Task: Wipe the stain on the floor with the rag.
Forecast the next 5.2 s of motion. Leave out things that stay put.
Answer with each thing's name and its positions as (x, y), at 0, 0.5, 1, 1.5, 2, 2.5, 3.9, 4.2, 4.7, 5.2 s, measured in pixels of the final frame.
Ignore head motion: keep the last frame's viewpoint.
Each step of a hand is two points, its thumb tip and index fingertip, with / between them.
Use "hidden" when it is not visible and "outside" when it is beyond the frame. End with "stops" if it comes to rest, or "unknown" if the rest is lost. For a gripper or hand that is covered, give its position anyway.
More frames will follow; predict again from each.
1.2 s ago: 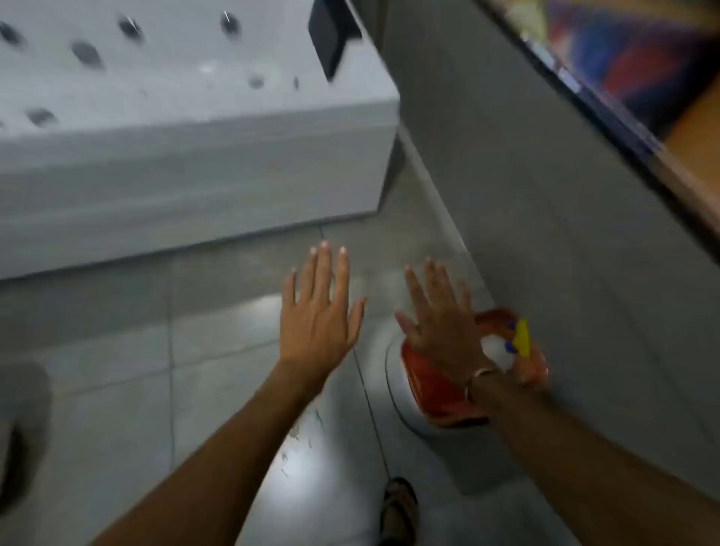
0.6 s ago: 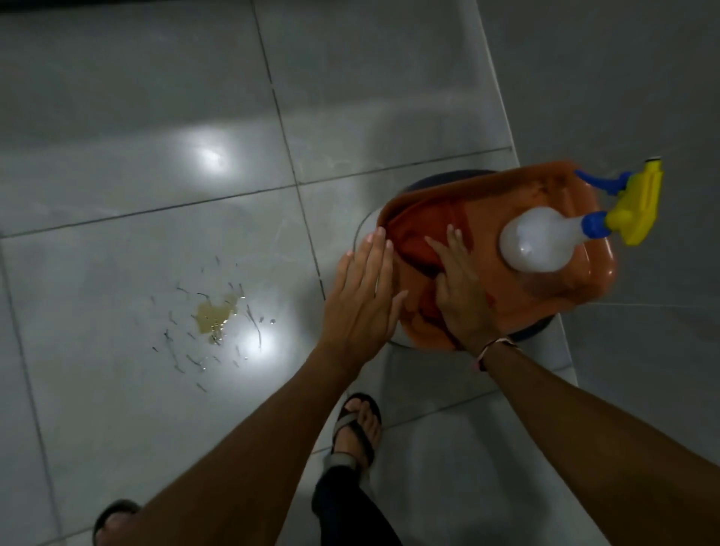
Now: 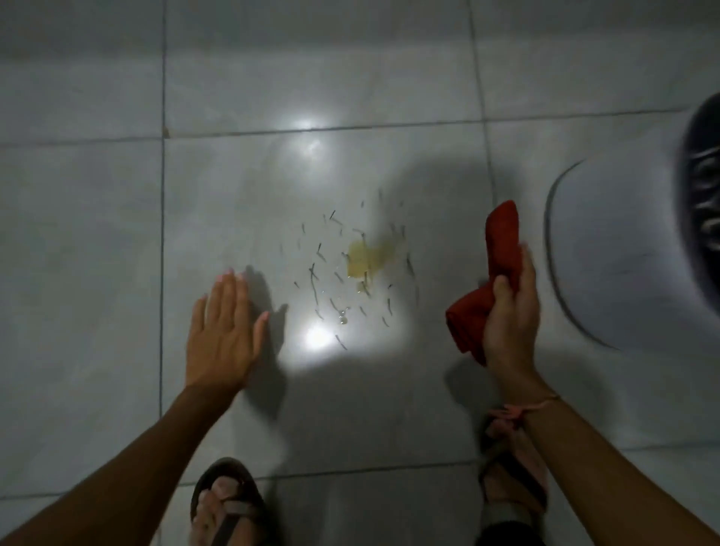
red rag: (491, 287) (322, 239) (355, 225) (338, 237) (356, 255) (340, 247) (407, 295) (324, 232) (347, 318) hidden
left hand: (263, 312)/(235, 276) (232, 323)/(216, 291) (232, 323)/(215, 289) (231, 322)/(215, 289) (232, 322)/(215, 288) (232, 322)/(214, 288) (232, 323)/(215, 288) (233, 322)/(215, 289) (251, 340)/(228, 311) outside
right hand: (501, 275)/(524, 242) (302, 242)/(298, 205) (334, 222)/(342, 185) (318, 239)/(318, 201) (334, 258)/(340, 220) (317, 252)/(318, 214) (395, 312)/(384, 277) (300, 241)/(303, 200) (361, 351)/(330, 311) outside

